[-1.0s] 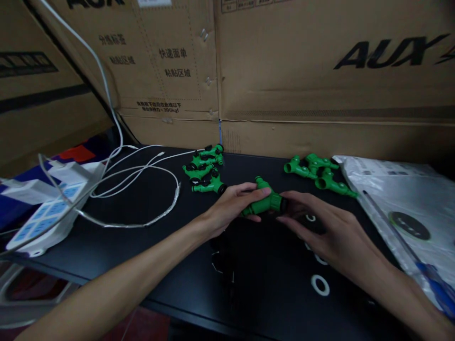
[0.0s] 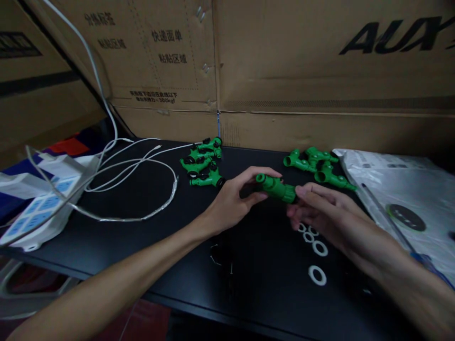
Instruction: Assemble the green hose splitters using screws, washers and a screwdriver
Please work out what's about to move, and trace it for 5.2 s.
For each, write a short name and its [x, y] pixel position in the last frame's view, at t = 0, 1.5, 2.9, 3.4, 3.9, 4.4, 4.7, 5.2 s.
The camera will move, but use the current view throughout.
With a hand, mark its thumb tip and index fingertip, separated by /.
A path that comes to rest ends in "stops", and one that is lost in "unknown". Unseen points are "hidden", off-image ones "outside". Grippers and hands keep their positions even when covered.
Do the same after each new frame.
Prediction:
green Y hose splitter: [276, 189] [273, 187] [270, 186] [263, 191] [273, 189] [268, 191] [286, 183] [272, 174]
black threaded adapter ring: [296, 195] [293, 200] [290, 197] [285, 193] [291, 203] [291, 197] [307, 200] [293, 176]
left hand: [271, 196]/[278, 175] [282, 199]/[283, 177] [278, 192]/[277, 172] [275, 186]/[270, 172] [283, 199]/[275, 161] [281, 189]/[275, 171] [297, 196]/[289, 164] [289, 173]/[276, 154]
right hand: [294, 188]/[294, 201] [291, 193]/[291, 207] [285, 204]/[288, 198] [284, 210]/[287, 189] [287, 196]/[292, 209] [286, 208]/[288, 197] [307, 191]/[304, 210] [309, 210]/[308, 221]

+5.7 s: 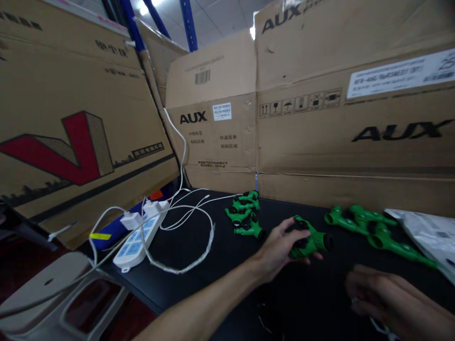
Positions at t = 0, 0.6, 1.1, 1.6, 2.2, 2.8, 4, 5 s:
green Y hose splitter: [309, 241] [306, 243] [311, 246] [311, 248] [314, 249] [312, 235] [317, 244] [325, 240]
black threaded adapter ring: [328, 242] [324, 247] [326, 252] [328, 256] [330, 258] [330, 250] [334, 253] [338, 249]
small white washer: [350, 278] [336, 251] [332, 254] [330, 258] [331, 260] hidden hidden hidden
left hand: [312, 231]/[308, 226] [318, 236]/[314, 246] [324, 242]/[324, 253] [324, 243]/[322, 254] [325, 245]/[323, 257] [322, 237]/[321, 231] [320, 239]/[319, 242] [324, 245]/[316, 243]

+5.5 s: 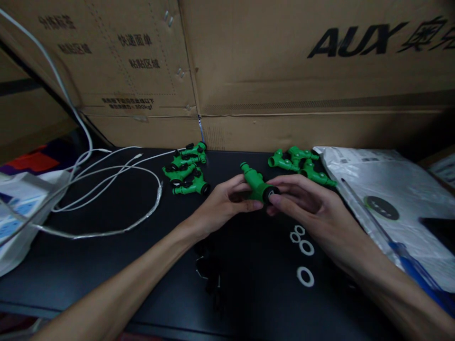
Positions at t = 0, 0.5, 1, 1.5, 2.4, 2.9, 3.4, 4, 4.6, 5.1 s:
green Y hose splitter: [256, 185] [257, 188] [257, 188] [256, 184] [260, 189] [261, 191] [262, 195] [260, 189] [260, 207] [258, 205]
black threaded adapter ring: [271, 196] [269, 201] [269, 200] [261, 197] [273, 203] [270, 205] [271, 208] [270, 203] [263, 192] [267, 190]
small white washer: [272, 195] [269, 200] [265, 199] [261, 198] hidden hidden hidden hidden [263, 190] [268, 189]
left hand: [269, 207]/[269, 182] [267, 213]/[269, 194] [271, 213]/[272, 194] [268, 212]/[264, 174] [266, 208]/[260, 171] [268, 216]/[272, 184] [267, 219]/[273, 192] [265, 211]/[264, 176] [270, 209]/[278, 203] [269, 205]/[278, 192]
right hand: [269, 198]/[267, 185] [267, 203]/[271, 199] [266, 203]/[269, 196] [267, 209]/[264, 190] [270, 204]/[278, 204] [267, 207]/[280, 206] [266, 210]/[279, 209] [265, 203]/[276, 206] [267, 208]/[277, 197] [274, 202]/[270, 190]

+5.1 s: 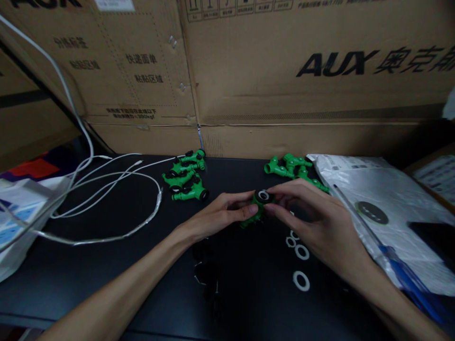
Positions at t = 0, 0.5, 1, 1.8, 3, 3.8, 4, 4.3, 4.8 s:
green Y hose splitter: [255, 210] [253, 208] [257, 202] [257, 193] [257, 187] [256, 190] [255, 190] [255, 192] [249, 198]
black threaded adapter ring: [263, 196] [263, 197] [264, 195] [266, 194] [260, 199] [267, 205] [266, 205] [266, 207] hidden
left hand: [264, 210]/[274, 197] [263, 208]/[273, 201] [262, 208]/[267, 188] [265, 210]/[264, 179] [260, 210]/[254, 169] [262, 210]/[258, 180] [261, 210]/[259, 179] [258, 208]/[258, 188] [244, 200]/[251, 192]
right hand: [270, 207]/[265, 195] [272, 209]/[260, 198] [272, 211]/[261, 198] [274, 209]/[262, 195] [269, 206]/[262, 188] [264, 205]/[260, 185] [264, 206]/[261, 186] [264, 208]/[261, 188] [258, 208]/[258, 192]

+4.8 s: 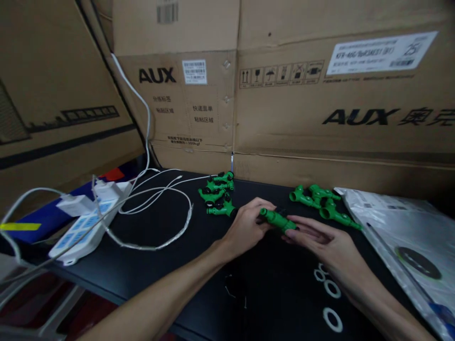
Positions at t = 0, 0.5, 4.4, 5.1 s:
green Y hose splitter: [278, 221] [270, 212] [234, 199] [234, 199]
left hand: [273, 222]/[280, 215] [245, 199]/[256, 203] [264, 237]/[280, 244] [260, 229]/[274, 232]
right hand: [288, 231]/[285, 216] [274, 214]/[277, 208] unknown

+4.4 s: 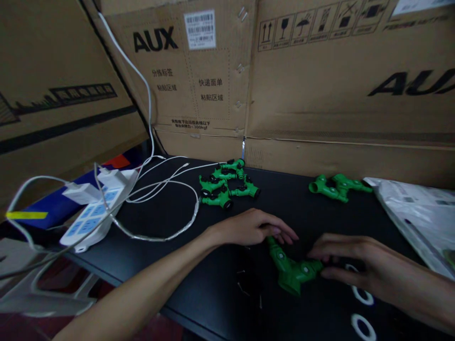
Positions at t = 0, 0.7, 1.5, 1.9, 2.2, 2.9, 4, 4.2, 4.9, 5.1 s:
small black valve knob: hidden hidden [293, 238] [287, 236] [284, 229] [290, 222] [289, 230] [290, 233] [280, 242] [281, 244]
left hand: [281, 230]/[299, 239] [276, 221]/[293, 225] [278, 269]/[295, 246] [279, 260]/[291, 250] [278, 234]/[283, 229] [274, 222]/[283, 216] [285, 231]/[281, 227] [286, 246]/[288, 227] [276, 260]/[282, 244] [275, 258]/[282, 243]

